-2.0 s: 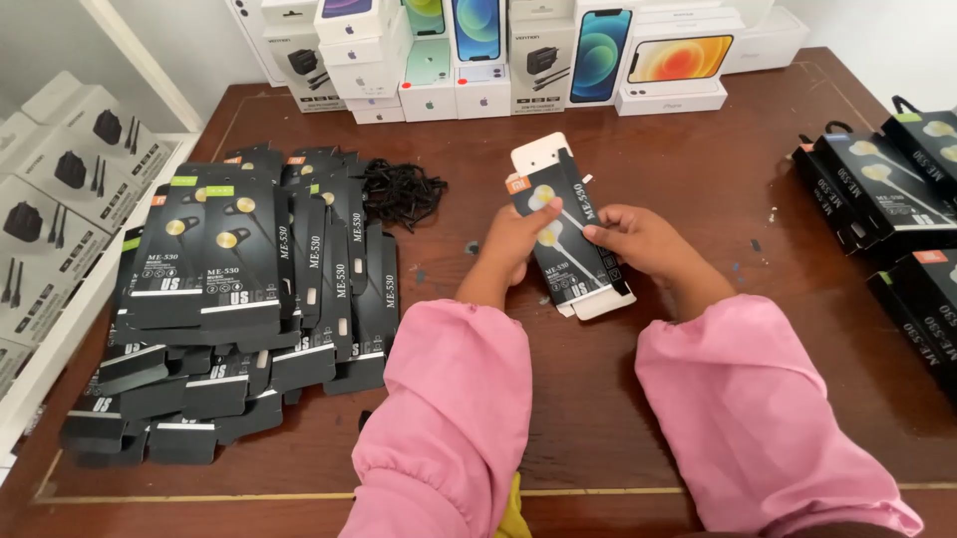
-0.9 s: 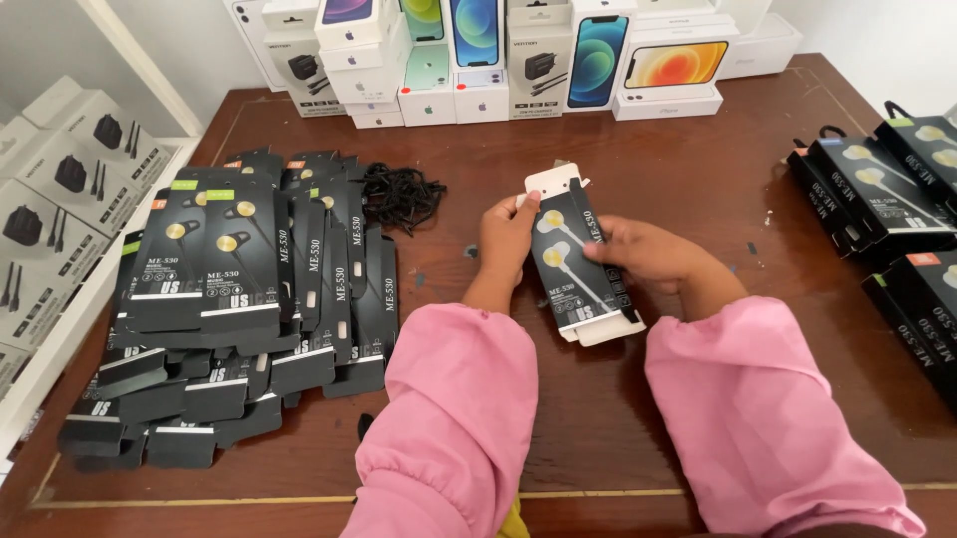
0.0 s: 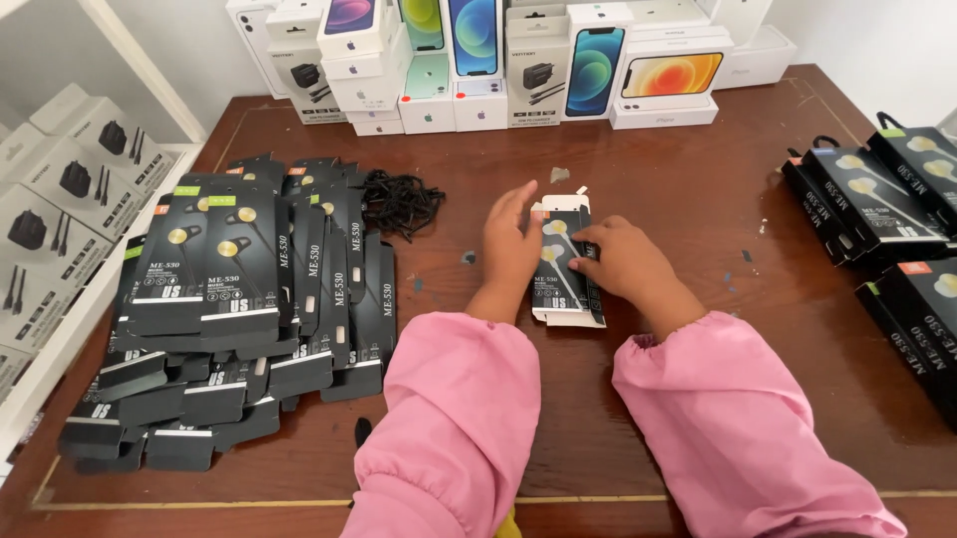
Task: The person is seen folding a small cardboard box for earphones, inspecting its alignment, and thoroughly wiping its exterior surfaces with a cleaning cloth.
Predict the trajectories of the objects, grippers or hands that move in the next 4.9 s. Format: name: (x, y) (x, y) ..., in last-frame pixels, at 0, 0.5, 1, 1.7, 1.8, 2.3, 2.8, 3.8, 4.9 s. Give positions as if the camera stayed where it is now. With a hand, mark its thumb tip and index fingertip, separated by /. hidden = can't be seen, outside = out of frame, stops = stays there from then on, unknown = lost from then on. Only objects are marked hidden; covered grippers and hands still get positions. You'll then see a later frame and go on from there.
black earphone box with orange label: (564, 262) (570, 263) (569, 264) (556, 261) (558, 266) (558, 265) (562, 269) (560, 205) (548, 217)
yellow and gray cleaning cloth: (507, 526) (507, 526) (507, 526) (507, 526) (507, 526) (464, 495) (522, 461) (554, 270) (558, 295)
left hand: (534, 212)/(531, 179) (590, 241)/(616, 232) (628, 244)/(629, 237) (547, 339)/(565, 309) (552, 338)/(562, 310) (547, 356)/(561, 309) (550, 355)/(560, 313) (555, 365)/(549, 332) (544, 349)/(535, 340)
right hand: (575, 262)/(576, 239) (582, 257)/(590, 238) (574, 269)/(573, 246) (510, 417)/(516, 414) (480, 515)/(443, 487) (533, 511)/(523, 496) (533, 488)/(487, 479) (549, 237)/(536, 227) (605, 301)/(565, 253)

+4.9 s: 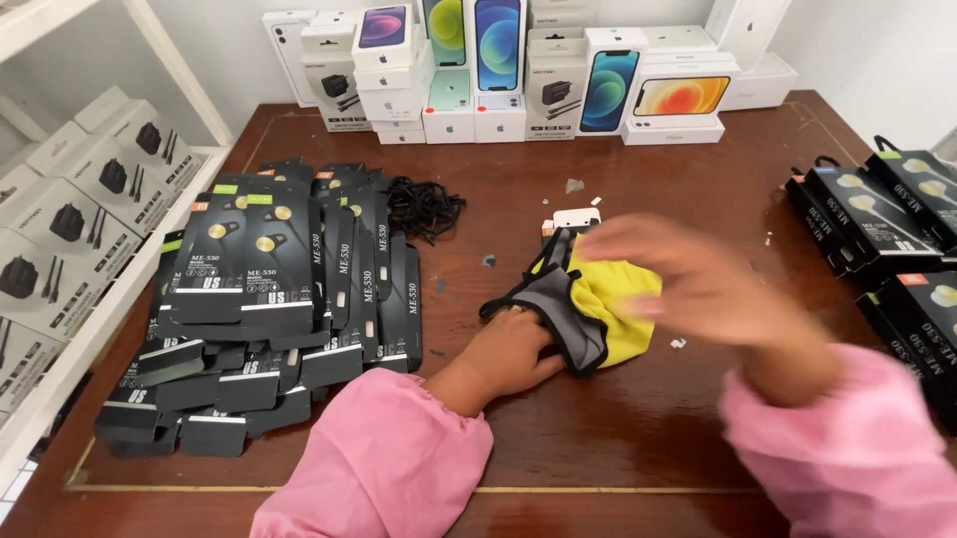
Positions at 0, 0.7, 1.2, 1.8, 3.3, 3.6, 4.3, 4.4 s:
black earphone box with orange label: (570, 229) (571, 226) (578, 284) (556, 249) (573, 346) (574, 347) (568, 304) (570, 303)
yellow and gray cleaning cloth: (588, 303) (597, 282) (623, 477) (631, 494) (562, 284) (562, 283) (580, 500) (550, 485)
left hand: (563, 359)/(553, 350) (570, 359)/(565, 339) (579, 361)/(576, 325) (543, 274)/(528, 261) (556, 373)/(556, 364) (558, 375)/(556, 364) (558, 371)/(560, 357) (559, 367)/(559, 356)
right hand: (636, 311)/(595, 262) (586, 291)/(578, 275) (624, 450)/(594, 420) (625, 481)/(600, 461) (564, 283)/(548, 265) (565, 281)/(551, 264) (589, 522)/(562, 527) (561, 509)/(533, 514)

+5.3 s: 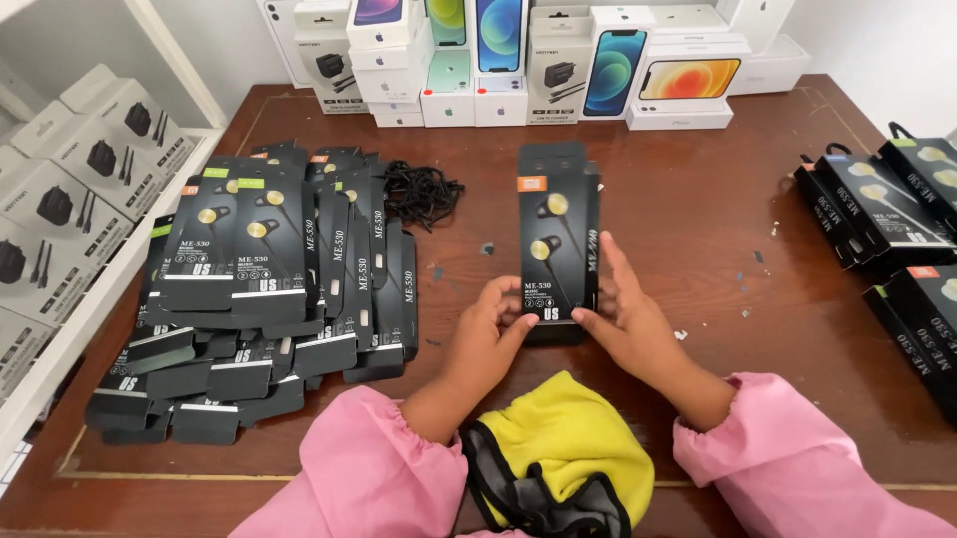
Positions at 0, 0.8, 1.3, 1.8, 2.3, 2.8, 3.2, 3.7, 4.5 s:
black earphone box with orange label: (558, 242) (573, 245) (561, 244) (563, 244) (536, 215) (373, 219) (335, 228) (317, 230) (313, 233)
left hand: (534, 317)/(523, 282) (536, 315)/(535, 286) (536, 316)/(527, 266) (538, 326)/(522, 265) (504, 307)/(480, 238) (355, 286)/(327, 246) (290, 276)/(248, 246) (280, 276)/(232, 247) (402, 298)/(378, 248)
right hand: (572, 313)/(596, 235) (578, 312)/(591, 260) (573, 314)/(589, 256) (570, 311)/(587, 256) (550, 277)/(569, 213) (384, 255)/(404, 185) (345, 261)/(363, 209) (323, 259)/(334, 219) (450, 345)/(434, 310)

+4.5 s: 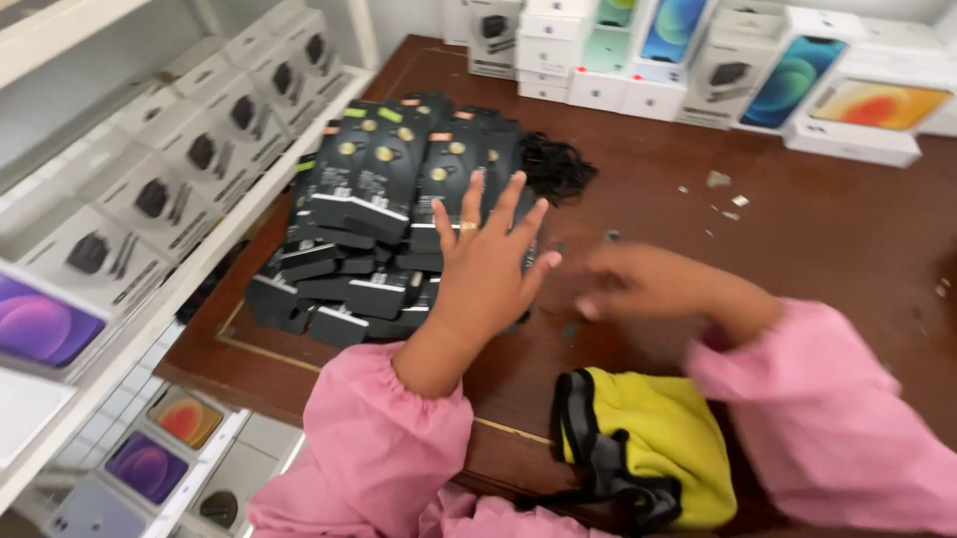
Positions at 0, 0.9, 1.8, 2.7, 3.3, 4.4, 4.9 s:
yellow and gray cleaning cloth: (643, 448) (602, 491) (641, 465) stops
black earphone box with green label and loop: outside outside outside outside outside (778, 179) (761, 189)
left hand: (555, 258)/(541, 206) (780, 360)/(782, 324) outside outside outside (747, 235)/(737, 218) (721, 242)/(714, 229)
right hand: (583, 315)/(569, 279) (652, 475)/(638, 431) outside outside outside (775, 251)/(801, 232) (755, 259)/(775, 235)

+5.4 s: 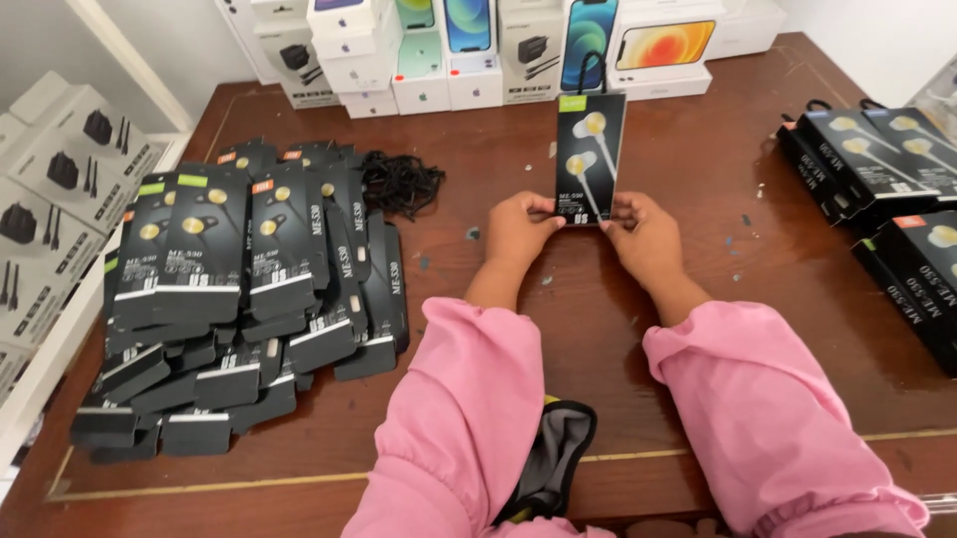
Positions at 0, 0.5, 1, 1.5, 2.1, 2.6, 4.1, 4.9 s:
black earphone box with green label and loop: (589, 158) (589, 157) (591, 157) (585, 155) (588, 156) (580, 151) (583, 169) (572, 147)
left hand: (563, 223)/(555, 210) (560, 220)/(552, 205) (562, 221)/(554, 207) (561, 220)/(542, 190) (566, 223)/(555, 187) (554, 212)/(552, 183) (590, 242)/(567, 172) (545, 199)/(545, 165)
right hand: (604, 223)/(610, 198) (607, 224)/(613, 198) (610, 224)/(620, 182) (607, 223)/(618, 184) (602, 220)/(613, 186) (599, 220)/(610, 187) (593, 225)/(601, 179) (590, 224)/(606, 173)

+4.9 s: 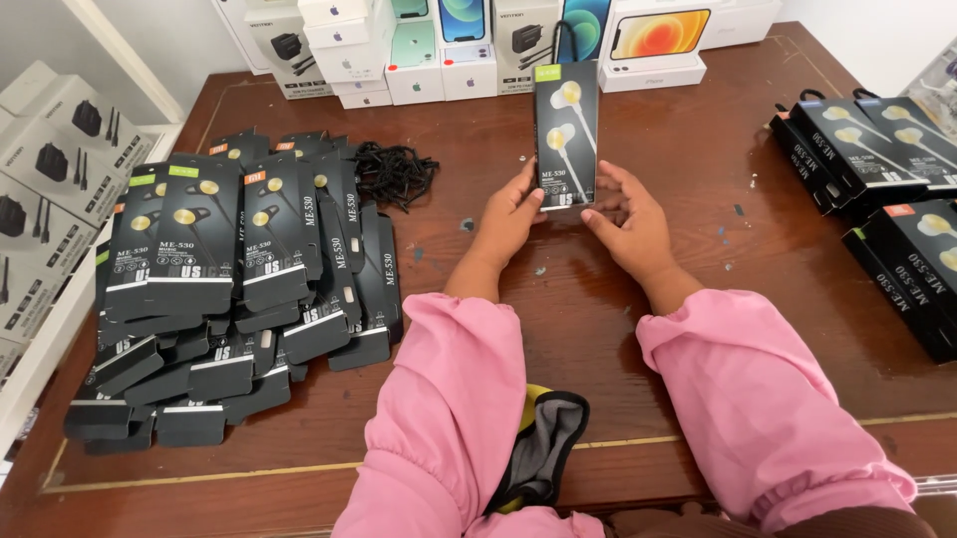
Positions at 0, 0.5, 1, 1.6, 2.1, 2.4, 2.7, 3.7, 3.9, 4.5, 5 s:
black earphone box with green label and loop: (567, 134) (584, 149) (585, 166) (585, 180) (585, 182) (586, 183) (587, 182) (589, 189) (587, 190) (582, 181) (580, 177)
left hand: (540, 188)/(539, 154) (535, 188)/(542, 155) (519, 182)/(554, 153) (536, 181)/(524, 145) (543, 178)/(548, 162) (545, 178)/(549, 162) (544, 178)/(549, 162) (552, 192)/(546, 158) (555, 198)/(546, 157) (550, 210)/(510, 137) (541, 217)/(496, 136)
right hand: (586, 212)/(601, 161) (593, 203)/(609, 168) (649, 170)/(680, 140) (662, 165)/(646, 155) (657, 167)/(638, 159) (659, 166)/(638, 159) (660, 165)/(638, 158) (658, 167)/(644, 159) (658, 166)/(647, 158) (651, 168)/(658, 158) (632, 191)/(646, 164)

